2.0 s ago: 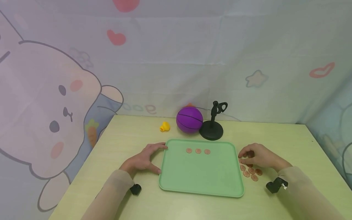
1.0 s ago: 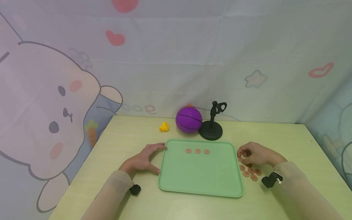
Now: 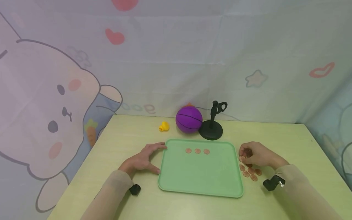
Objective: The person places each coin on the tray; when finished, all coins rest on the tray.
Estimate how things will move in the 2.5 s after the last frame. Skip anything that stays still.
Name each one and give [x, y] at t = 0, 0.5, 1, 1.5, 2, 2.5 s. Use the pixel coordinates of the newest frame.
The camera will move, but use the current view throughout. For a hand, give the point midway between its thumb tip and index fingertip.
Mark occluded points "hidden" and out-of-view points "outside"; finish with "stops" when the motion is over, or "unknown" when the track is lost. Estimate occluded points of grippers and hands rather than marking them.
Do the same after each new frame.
copper coin: [242, 158] [243, 155] [242, 154] [242, 155] [242, 156] [239, 149]
right hand: [236, 156] [236, 153] [234, 152] [235, 154] [234, 154] [232, 147]

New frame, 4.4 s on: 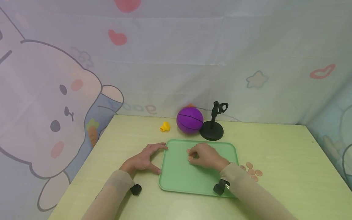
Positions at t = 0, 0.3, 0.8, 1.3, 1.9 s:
right hand: [188, 157] [187, 157] [186, 155] [186, 154] [201, 147]

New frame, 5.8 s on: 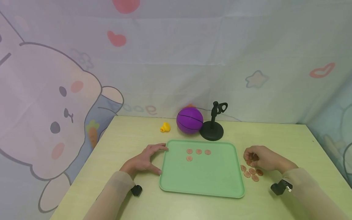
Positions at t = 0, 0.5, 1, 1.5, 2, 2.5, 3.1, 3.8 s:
copper coin: [249, 163] [250, 159] [249, 158] [250, 159] [250, 159] [245, 153] [227, 152] [209, 156]
right hand: [243, 159] [242, 156] [241, 156] [242, 158] [242, 157] [238, 151] [222, 151] [205, 153]

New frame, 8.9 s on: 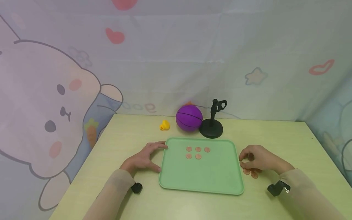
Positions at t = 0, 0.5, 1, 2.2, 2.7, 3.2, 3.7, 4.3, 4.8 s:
copper coin: [243, 164] [242, 162] [243, 160] [243, 159] [244, 157] [243, 157] [244, 156] [245, 155] [244, 152]
right hand: [235, 160] [235, 158] [236, 157] [237, 156] [238, 156] [235, 154] [236, 154] [238, 154] [236, 150]

